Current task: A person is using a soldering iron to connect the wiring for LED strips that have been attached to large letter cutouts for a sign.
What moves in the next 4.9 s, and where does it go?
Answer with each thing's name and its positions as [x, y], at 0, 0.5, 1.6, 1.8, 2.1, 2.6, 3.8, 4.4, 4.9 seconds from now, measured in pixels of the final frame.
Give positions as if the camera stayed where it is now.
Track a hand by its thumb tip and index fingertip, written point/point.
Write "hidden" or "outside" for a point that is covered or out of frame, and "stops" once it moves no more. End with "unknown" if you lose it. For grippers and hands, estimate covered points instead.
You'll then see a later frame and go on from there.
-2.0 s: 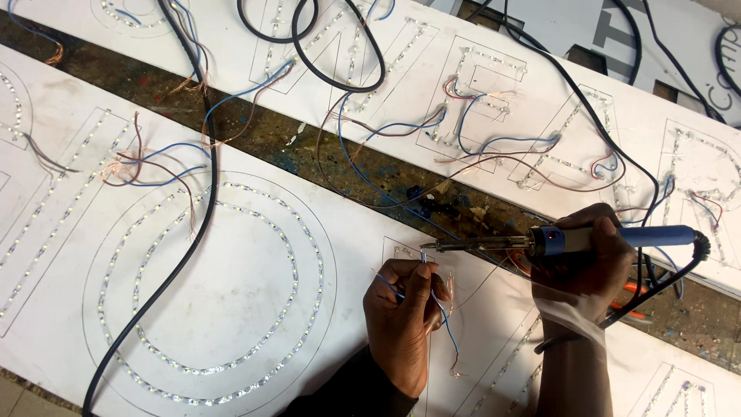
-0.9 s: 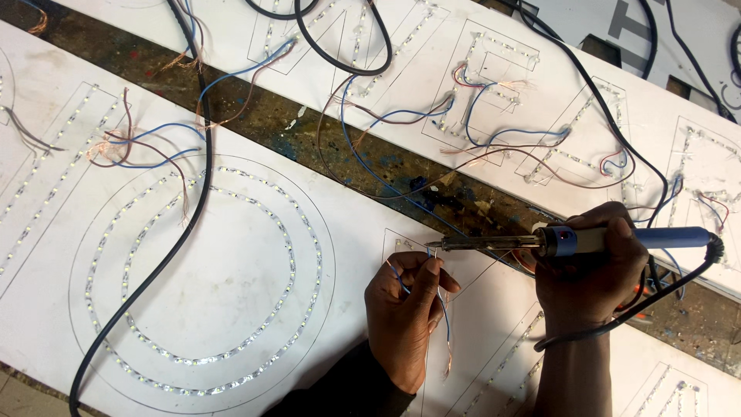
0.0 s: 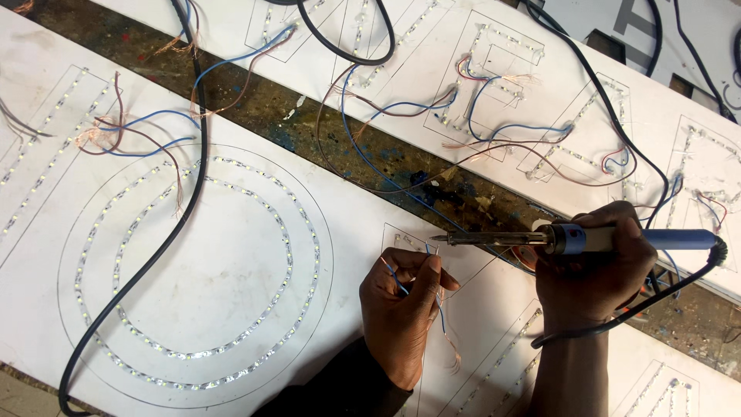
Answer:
short blue and brown wire pair: [441, 303] [441, 304] [438, 304] [438, 304] [439, 305] [439, 305] [437, 298] [427, 299] [424, 312]
short blue and brown wire pair: [396, 278] [397, 279] [397, 279] [395, 279] [397, 278] [397, 276] [398, 274] [403, 269] [379, 249]
left hand: [434, 260]/[434, 270] [437, 261]/[436, 275] [438, 260]/[435, 276] [437, 259]/[436, 273] [435, 258]/[439, 268] [431, 253]/[440, 262] [424, 252]/[438, 258] [423, 254]/[421, 256] [391, 247]/[385, 245]

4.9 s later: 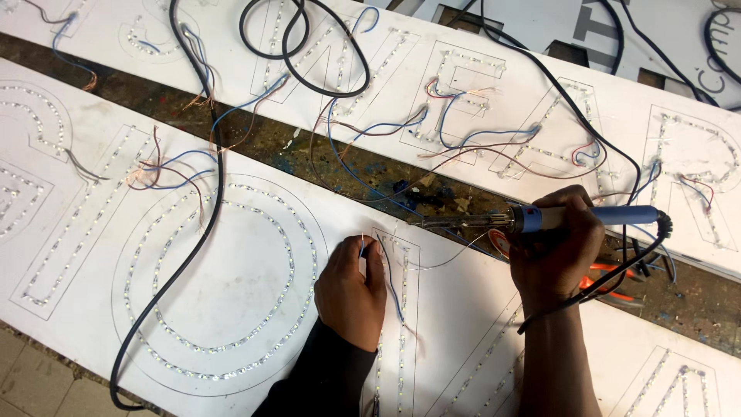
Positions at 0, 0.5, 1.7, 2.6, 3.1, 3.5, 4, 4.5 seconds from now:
blue-handled soldering iron: [535, 219] [534, 218] [531, 218] [521, 217] stops
short blue and brown wire pair: [364, 249] [348, 247] [385, 240] [389, 233] stops
left hand: [374, 246]/[369, 246] [355, 247]/[363, 234] [381, 245]/[380, 245] [387, 238]/[388, 238] [388, 240]/[389, 240] stops
right hand: [570, 202]/[546, 218] [561, 202]/[550, 217] [567, 203]/[546, 219] [545, 202]/[530, 221] [539, 202]/[522, 218] stops

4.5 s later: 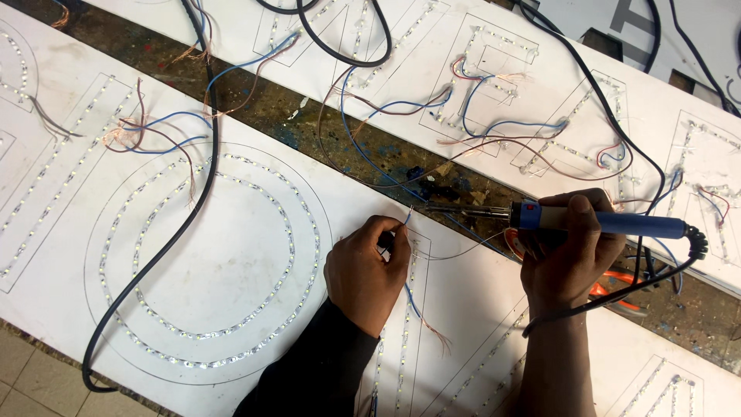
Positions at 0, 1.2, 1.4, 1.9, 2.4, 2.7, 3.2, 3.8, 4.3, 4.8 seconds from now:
short blue and brown wire pair: [405, 222] [402, 220] [402, 220] [403, 221] [403, 220] [403, 218] [397, 215] [365, 211] [301, 211] [311, 216]
left hand: [400, 232]/[400, 236] [396, 226]/[400, 229] [396, 227]/[400, 229] [397, 228]/[399, 231] [399, 227]/[398, 231] [396, 225]/[399, 230] [390, 221]/[397, 226] [372, 214]/[385, 234] [300, 212]/[311, 214] [305, 220]/[306, 220]
right hand: [576, 201]/[551, 219] [571, 199]/[547, 219] [571, 199]/[546, 219] [571, 201]/[549, 217] [578, 203]/[556, 216] [571, 202]/[548, 219] [549, 221]/[573, 205] [584, 196]/[558, 214] [570, 200]/[549, 212] [574, 193]/[546, 209]

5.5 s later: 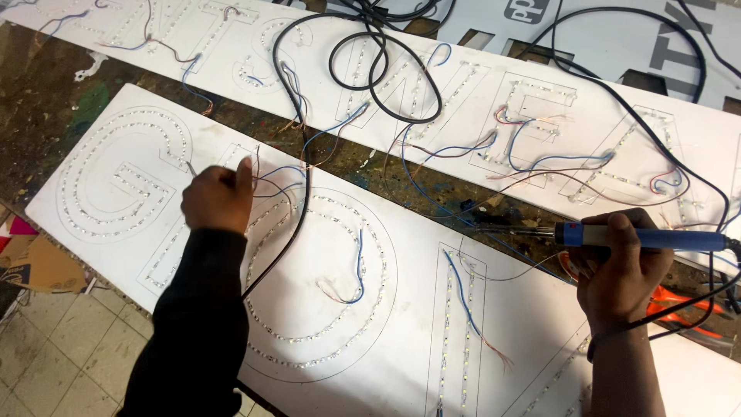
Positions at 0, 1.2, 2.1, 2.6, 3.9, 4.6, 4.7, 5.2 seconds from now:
blue-handled soldering iron: [588, 235] [585, 237] [584, 237] [585, 237] [518, 206] [494, 198] [500, 203] [502, 189]
bunch of short blue and brown wires: [272, 185] [276, 193] [281, 215] [277, 226] [424, 229] [435, 237] [439, 237] [434, 251]
left hand: [249, 162]/[244, 186] [259, 148]/[268, 176] [259, 166]/[281, 160] [283, 218]/[265, 201] [413, 223]/[415, 226] [435, 230]/[430, 242] [436, 237]/[430, 241] [444, 250]/[439, 241]
right hand: [613, 217]/[592, 234] [613, 220]/[594, 235] [611, 220]/[592, 236] [613, 219]/[595, 239] [486, 248]/[497, 239] [450, 251]/[465, 222] [450, 246]/[471, 221] [453, 234]/[484, 205]

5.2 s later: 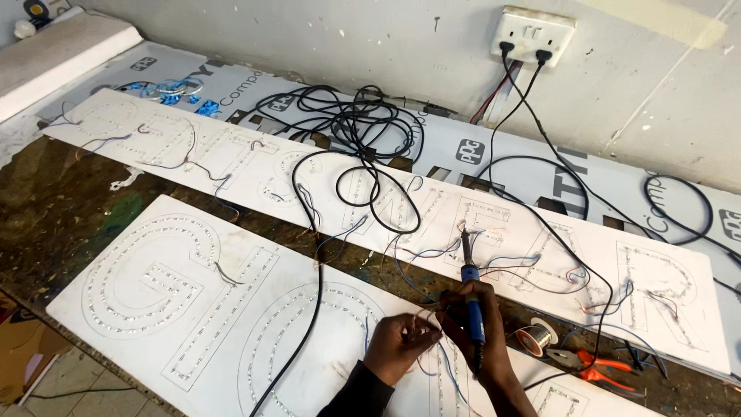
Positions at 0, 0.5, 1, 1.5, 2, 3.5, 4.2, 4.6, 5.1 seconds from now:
blue-handled soldering iron: [471, 284] [523, 272] [545, 283] [588, 353] outside outside outside outside outside
bunch of short blue and brown wires: [428, 330] [356, 307] [242, 243] hidden hidden hidden hidden hidden hidden
short single brown wire: hidden hidden hidden [532, 371] [609, 400] outside outside outside outside
left hand: [435, 329]/[431, 322] [359, 300]/[365, 301] [267, 267]/[236, 248] [518, 370]/[532, 364] outside outside outside outside outside
right hand: [442, 316]/[461, 295] [485, 303]/[510, 287] [509, 310]/[537, 296] [547, 373]/[572, 372] outside outside outside outside outside

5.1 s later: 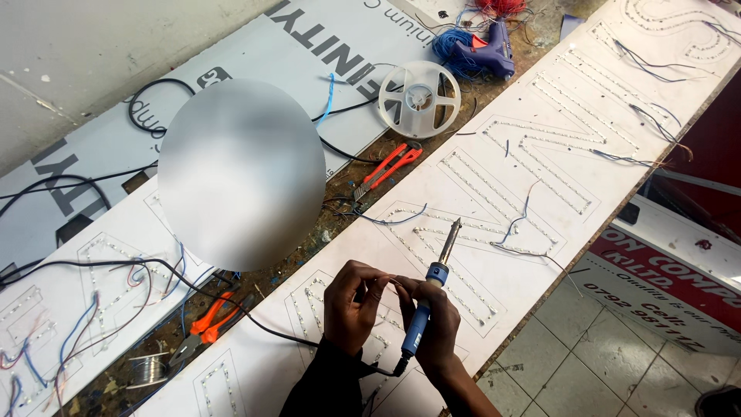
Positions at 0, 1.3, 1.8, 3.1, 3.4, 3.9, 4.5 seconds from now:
blue-handled soldering iron: [433, 284] outside outside outside outside outside outside
short single brown wire: [388, 279] outside outside outside outside outside outside
left hand: [386, 278]/[387, 279] outside outside outside outside outside outside
right hand: [395, 290]/[414, 293] outside outside outside outside outside outside

